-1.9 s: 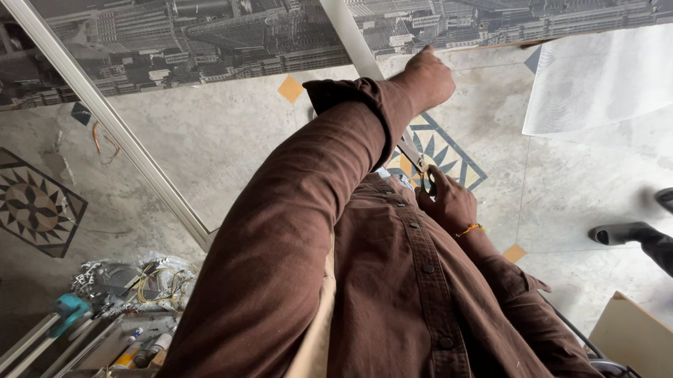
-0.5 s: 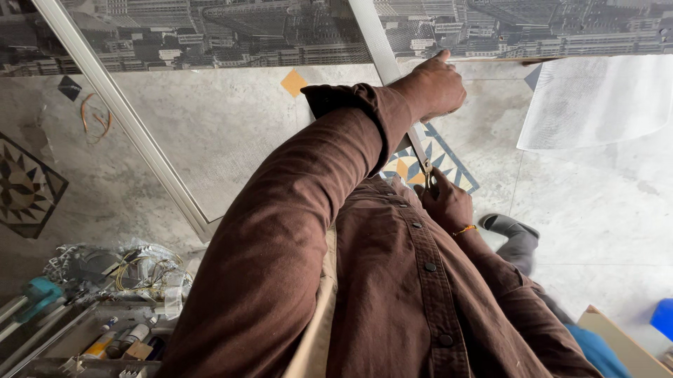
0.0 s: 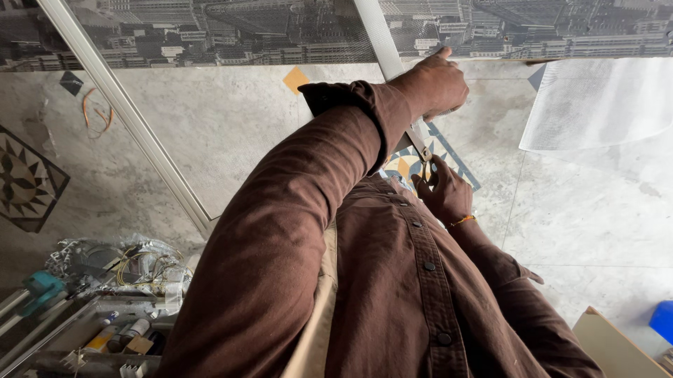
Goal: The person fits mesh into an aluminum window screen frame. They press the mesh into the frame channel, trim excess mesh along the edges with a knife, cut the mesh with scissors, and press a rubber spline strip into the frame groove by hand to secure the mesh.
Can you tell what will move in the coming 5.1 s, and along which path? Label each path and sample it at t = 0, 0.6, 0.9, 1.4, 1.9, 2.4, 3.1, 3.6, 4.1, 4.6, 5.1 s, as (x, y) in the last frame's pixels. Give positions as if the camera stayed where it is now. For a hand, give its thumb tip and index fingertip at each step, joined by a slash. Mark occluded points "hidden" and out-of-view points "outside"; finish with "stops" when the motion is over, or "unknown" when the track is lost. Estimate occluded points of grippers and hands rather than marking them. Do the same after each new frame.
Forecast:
metal scissors with brass handles: (424, 156) (422, 153) (422, 152) (428, 148) (420, 129) (420, 127) (417, 108) (408, 84) (408, 82) (407, 75) (405, 70)
long strip of excess mesh: (435, 42) (434, 42) (435, 41) (432, 32) (432, 42) (433, 38) (444, 56) (440, 79) (439, 83) (442, 73) (447, 70)
left hand: (421, 120)/(434, 111) (423, 119)/(436, 115) (430, 121)/(451, 107) (430, 118)/(448, 97) (434, 115)/(448, 100) (436, 114)/(444, 98) (456, 55)/(457, 41) (440, 113)/(432, 105) (437, 115)/(426, 107) (446, 106)/(429, 93) (453, 100)/(435, 89)
right hand: (414, 179)/(432, 156) (409, 175)/(426, 159) (412, 174)/(427, 159) (417, 175)/(443, 156) (410, 155)/(433, 148) (410, 154)/(430, 151) (406, 134)/(432, 131) (424, 128)/(435, 118) (425, 135)/(435, 128) (417, 118)/(425, 105) (410, 104)/(416, 88)

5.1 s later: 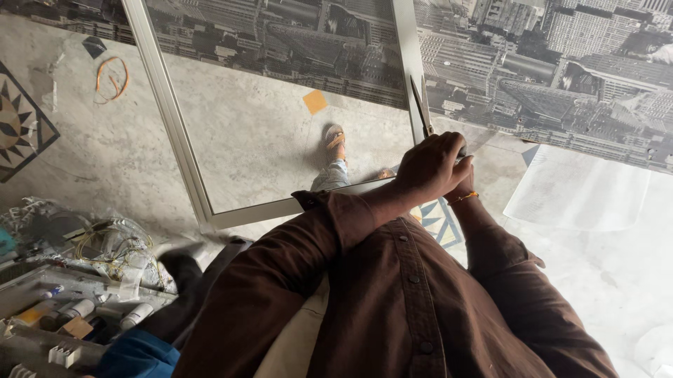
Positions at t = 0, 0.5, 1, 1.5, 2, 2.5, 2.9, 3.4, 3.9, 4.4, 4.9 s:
metal scissors with brass handles: (427, 123) (425, 102) (424, 98) (421, 69) (419, 64) (417, 42) (413, 28) (412, 24) outside outside outside
long strip of excess mesh: (471, 134) (476, 128) (481, 123) (494, 115) (495, 109) (504, 98) (506, 87) (509, 84) (530, 63) (534, 55) (553, 23)
left hand: (471, 160)/(458, 147) (483, 155)/(469, 144) (490, 153)/(476, 140) (504, 152)/(491, 135) (500, 149)/(486, 134) (513, 144)/(502, 123) (514, 149)/(500, 129) (515, 147)/(500, 131) (539, 137)/(525, 115) (541, 133)/(525, 110) (569, 111)/(546, 92)
right hand: (425, 152)/(433, 140) (413, 133)/(426, 132) (410, 131)/(428, 130) (405, 100)/(430, 106) (407, 95)/(424, 100) (402, 72)/(428, 81) (399, 58)/(421, 67) (396, 54)/(420, 65) (392, 18)/(415, 33) (391, 16)/(410, 28) outside/(405, 2)

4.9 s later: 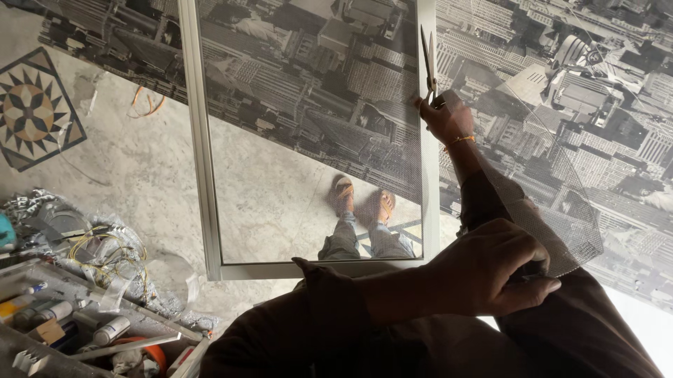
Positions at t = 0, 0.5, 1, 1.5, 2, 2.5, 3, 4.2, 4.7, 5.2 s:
metal scissors with brass handles: (431, 80) (429, 77) (429, 55) (428, 50) (428, 29) (428, 23) (430, 9) outside (503, 153) (505, 186)
long strip of excess mesh: (547, 215) (548, 207) (560, 198) (556, 182) (562, 152) (565, 130) (569, 93) (559, 72) (477, 112) (254, 200)
left hand: (552, 295)/(535, 269) (549, 296)/(531, 269) (558, 304)/(540, 276) (555, 302)/(534, 274) (557, 304)/(539, 281) (548, 297)/(542, 273) (547, 290)/(541, 267) (543, 274)/(541, 254) (415, 245)/(418, 220) (312, 280)/(304, 281)
right hand: (414, 100)/(430, 117) (411, 97)/(428, 109) (409, 72)/(422, 92) (410, 67)/(424, 82) (411, 50)/(423, 68) (410, 44)/(424, 59) (415, 30)/(430, 48) (415, 23)/(426, 40) (503, 161)/(492, 167) (503, 203)/(493, 206)

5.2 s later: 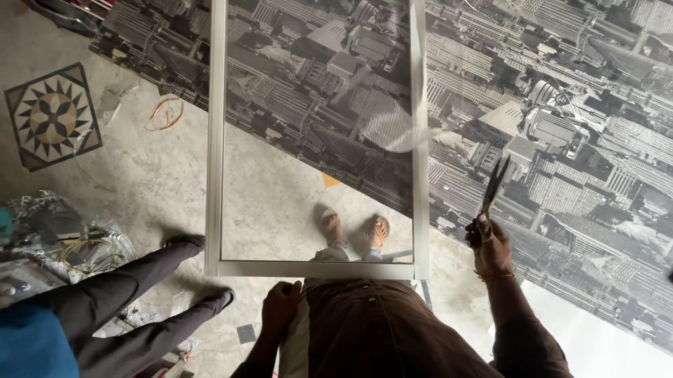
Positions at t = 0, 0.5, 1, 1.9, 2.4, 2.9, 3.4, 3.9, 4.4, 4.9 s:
metal scissors with brass handles: (487, 204) (452, 234) (389, 286) (396, 228) (428, 191) (429, 208) (378, 207) (374, 149) (379, 166) (349, 146)
aluminum window screen frame: (319, 82) (313, 81) (240, 87) (239, 68) stops
long strip of excess mesh: (436, 128) (436, 128) (436, 128) (436, 128) (436, 128) (266, 184) (471, 109) (464, 137) (504, 123) (514, 99)
left hand: (302, 285)/(294, 288) (266, 261)/(272, 255) (114, 254)/(132, 245) (169, 210)/(146, 214) (231, 194)/(228, 202) (243, 169)/(230, 178) (407, 158)/(388, 82) (340, 118)/(335, 69) (375, 83)/(373, 73) (376, 52)/(372, 38)
right hand: (484, 219)/(476, 223) (432, 253)/(435, 254) (374, 305)/(376, 305) (387, 250)/(386, 252) (421, 206)/(419, 213) (419, 224)/(421, 230) (381, 220)/(388, 221) (373, 168)/(385, 176) (374, 168)/(379, 183) (350, 153)/(353, 163)

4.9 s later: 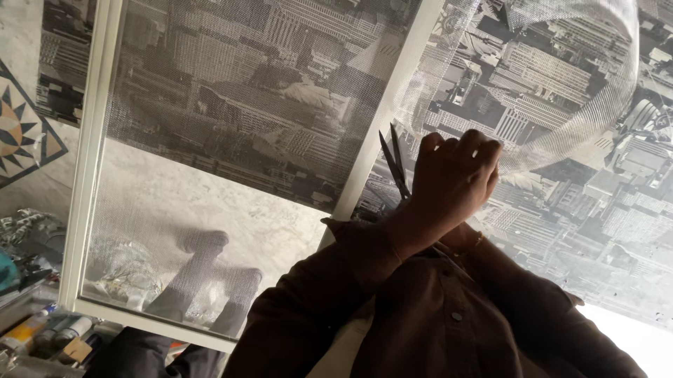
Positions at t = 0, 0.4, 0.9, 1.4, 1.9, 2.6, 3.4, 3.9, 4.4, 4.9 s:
metal scissors with brass handles: (403, 187) (386, 143) (383, 138) (381, 140) (382, 137) (397, 102) (395, 104) (405, 83) (407, 71) (413, 64)
long strip of excess mesh: (599, 116) (590, 131) (578, 136) (576, 138) (582, 142) (609, 153) (595, 156) (640, 186) (630, 188) (633, 198)
left hand: (495, 162)/(492, 148) (490, 185)/(483, 177) (476, 194)/(472, 185) (474, 198)/(468, 189) (478, 201)/(471, 190) (491, 207)/(484, 196) (488, 207)/(480, 199) (517, 220)/(515, 202) (513, 216)/(510, 201) (521, 217)/(521, 201)
right hand: (409, 202)/(407, 204) (390, 160)/(379, 173) (387, 149)/(371, 163) (379, 150)/(366, 164) (375, 148)/(367, 163) (398, 110)/(380, 130) (386, 113)/(380, 131) (403, 89)/(390, 111) (401, 77)/(392, 101) (406, 74)/(396, 97)

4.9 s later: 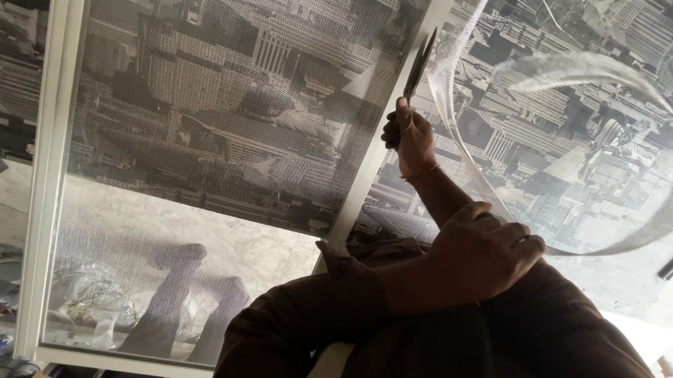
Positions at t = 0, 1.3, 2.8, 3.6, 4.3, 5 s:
metal scissors with brass handles: (409, 91) (423, 61) (436, 20) (439, 12) (442, 11) (445, 3)
long strip of excess mesh: (631, 239) (560, 246) (540, 183) (547, 180) (535, 160) (535, 146)
left hand: (532, 259)/(531, 243) (554, 276)/(556, 255) (590, 288)/(582, 271) (597, 304)/(594, 278) (537, 188)/(543, 171) (561, 206)/(572, 188)
right hand: (403, 102)/(391, 122) (417, 73)/(404, 97) (430, 30)/(417, 59) (431, 22)/(420, 53) (436, 19)/(423, 48) (440, 12)/(428, 43)

